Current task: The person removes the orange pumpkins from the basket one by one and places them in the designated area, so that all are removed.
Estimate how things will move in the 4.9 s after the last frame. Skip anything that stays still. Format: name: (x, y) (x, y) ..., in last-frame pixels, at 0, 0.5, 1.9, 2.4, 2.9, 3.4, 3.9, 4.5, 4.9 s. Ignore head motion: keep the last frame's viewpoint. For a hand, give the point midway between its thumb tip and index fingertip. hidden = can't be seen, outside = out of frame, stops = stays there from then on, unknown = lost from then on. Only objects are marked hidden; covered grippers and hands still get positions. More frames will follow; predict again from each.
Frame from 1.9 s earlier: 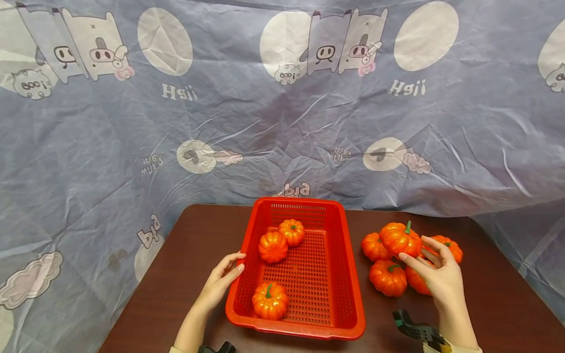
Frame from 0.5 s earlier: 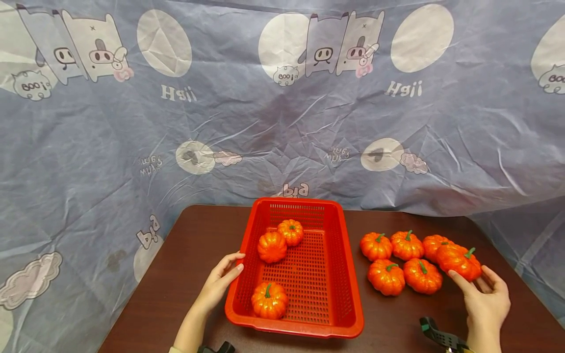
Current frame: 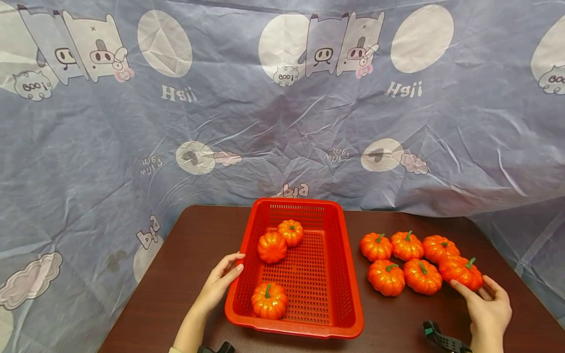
right hand: (475, 277) (474, 283) (473, 258) (440, 244) (399, 224) (354, 215) (317, 225) (290, 240) (282, 251)

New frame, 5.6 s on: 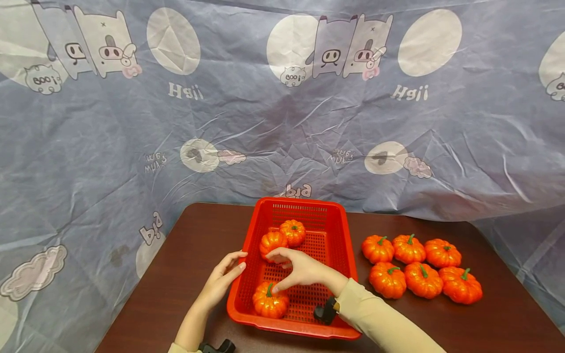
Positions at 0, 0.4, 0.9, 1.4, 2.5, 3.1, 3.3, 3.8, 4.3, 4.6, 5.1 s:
orange pumpkin: (270, 301) (270, 301) (270, 300) (270, 300) (278, 270) (291, 253) (300, 248) (324, 244) (352, 245) (366, 253) (380, 271)
right hand: (275, 274) (273, 286) (277, 295) (278, 296) (287, 264) (302, 246) (311, 243) (338, 240) (368, 243) (381, 252) (396, 270)

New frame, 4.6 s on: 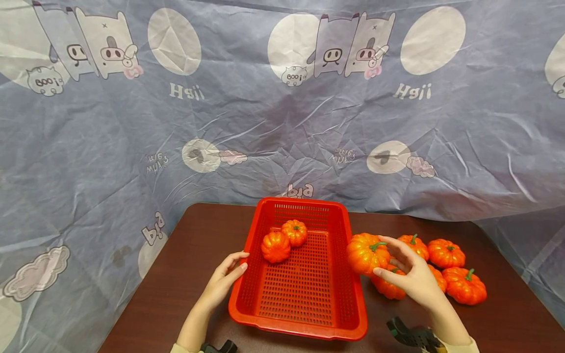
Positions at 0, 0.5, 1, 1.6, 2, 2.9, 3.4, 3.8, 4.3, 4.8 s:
orange pumpkin: (368, 254) (382, 271) (391, 285) (401, 314) (401, 322) stops
right hand: (384, 252) (398, 271) (407, 287) (413, 309) (414, 317) (419, 317) (420, 315) (420, 315) (426, 310) (427, 288)

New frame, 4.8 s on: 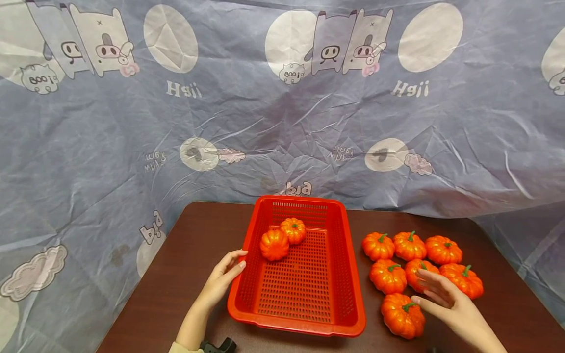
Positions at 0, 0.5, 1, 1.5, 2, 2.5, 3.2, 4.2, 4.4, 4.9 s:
right hand: (424, 284) (406, 254) (382, 227) (350, 206) (314, 200) (295, 209) (292, 226) (285, 240) (285, 245) (285, 249)

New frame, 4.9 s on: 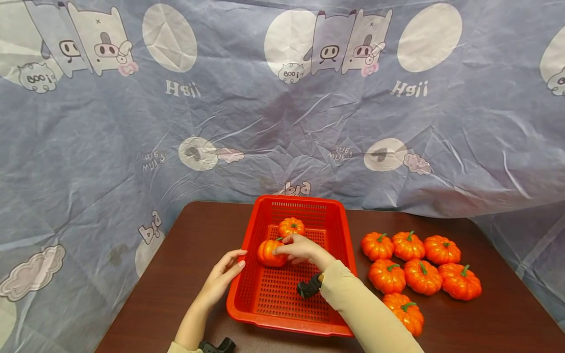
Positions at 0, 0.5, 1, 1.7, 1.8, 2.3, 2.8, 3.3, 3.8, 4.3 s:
orange pumpkin: (273, 253) (279, 240) (294, 224) (336, 220) (343, 221) (371, 233) (400, 250) (429, 274) (443, 295) (447, 309)
right hand: (284, 249) (291, 237) (306, 222) (350, 219) (356, 220) (384, 232) (413, 251) (445, 273) (461, 296) (460, 310)

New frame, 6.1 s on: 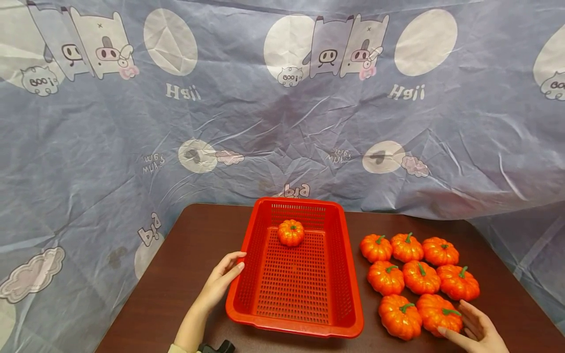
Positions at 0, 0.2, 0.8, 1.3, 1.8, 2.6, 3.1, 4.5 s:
right hand: (461, 307) (468, 297) (450, 243) (416, 212) (370, 192) (321, 187) (308, 195) (299, 225)

